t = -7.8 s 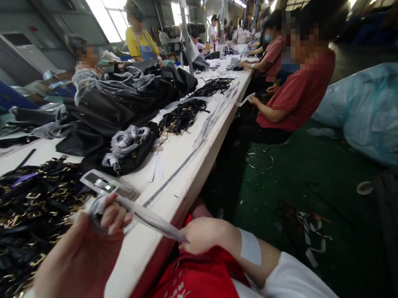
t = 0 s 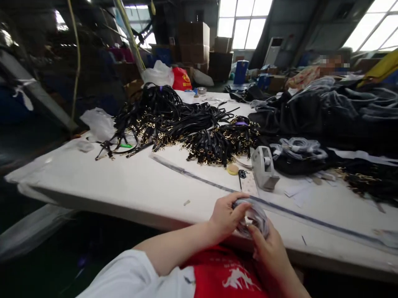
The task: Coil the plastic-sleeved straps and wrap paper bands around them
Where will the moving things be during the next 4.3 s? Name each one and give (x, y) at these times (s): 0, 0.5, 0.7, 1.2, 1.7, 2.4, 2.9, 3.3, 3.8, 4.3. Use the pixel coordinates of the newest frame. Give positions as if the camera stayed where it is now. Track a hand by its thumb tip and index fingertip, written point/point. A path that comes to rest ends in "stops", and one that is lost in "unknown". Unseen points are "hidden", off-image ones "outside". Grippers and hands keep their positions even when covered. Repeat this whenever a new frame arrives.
plastic-sleeved strap: (250, 218) (253, 243) (250, 231) (240, 258) (243, 256) (249, 254) (243, 262) (240, 263) (241, 264) (239, 259)
white paper band: (297, 190) (297, 190) (297, 190) (297, 190) (297, 190) (305, 190) (304, 212) (304, 212) (317, 221) (267, 243)
left hand: (248, 202)/(248, 196) (260, 227)/(264, 222) (254, 207)/(257, 209) (251, 239)/(252, 251) unknown
right hand: (251, 220)/(249, 208) (254, 245)/(251, 239) (261, 228)/(255, 235) (256, 254)/(252, 254) (299, 204)/(296, 201) (314, 204)/(306, 200) (303, 214)/(304, 214) (304, 222)/(304, 222) (313, 220)/(307, 221) (275, 252)/(267, 252)

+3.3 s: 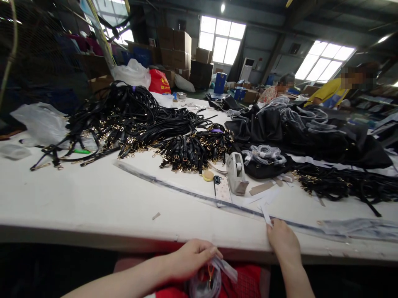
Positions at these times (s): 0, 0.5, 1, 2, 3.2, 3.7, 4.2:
plastic-sleeved strap: (208, 280) (209, 281) (208, 275) (210, 277) (209, 273) (208, 275) (206, 241)
white paper band: (267, 215) (275, 223) (227, 256) (218, 260) (211, 247) (203, 252) (202, 226)
left hand: (220, 248)/(223, 263) (222, 250)/(224, 263) (218, 245)/(217, 262) (220, 249)/(221, 262) (213, 248)/(212, 257) (214, 265)/(214, 249) (214, 231)/(214, 233)
right hand: (270, 223)/(269, 224) (275, 221)/(271, 222) (242, 261)/(235, 262) (223, 262)/(230, 277) (220, 250)/(212, 255) (216, 255)/(224, 262) (221, 233)/(211, 224)

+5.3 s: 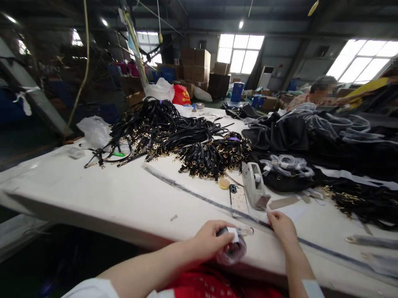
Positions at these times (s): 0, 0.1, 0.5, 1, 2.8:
plastic-sleeved strap: (232, 247) (230, 246) (230, 234) (226, 226) (247, 220)
white paper band: (233, 235) (231, 234) (232, 226) (228, 222) hidden
piece of clear tape: (268, 209) (268, 214) (239, 232) (241, 232) hidden
left hand: (236, 238)/(237, 232) (236, 235)/(236, 229) (234, 228)/(236, 220) (229, 224)/(232, 216) (237, 237)/(249, 229)
right hand: (267, 212)/(269, 219) (268, 214)/(269, 221) (238, 235)/(239, 247) (246, 230)/(244, 239) unknown

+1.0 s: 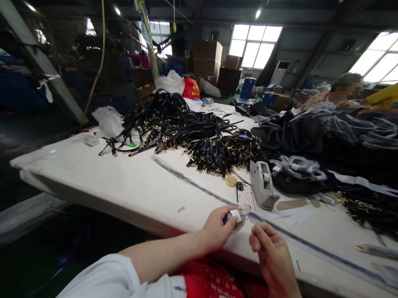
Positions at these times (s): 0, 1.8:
plastic-sleeved strap: (234, 220) (257, 216)
left hand: (237, 219)/(240, 211) (246, 231)/(259, 225)

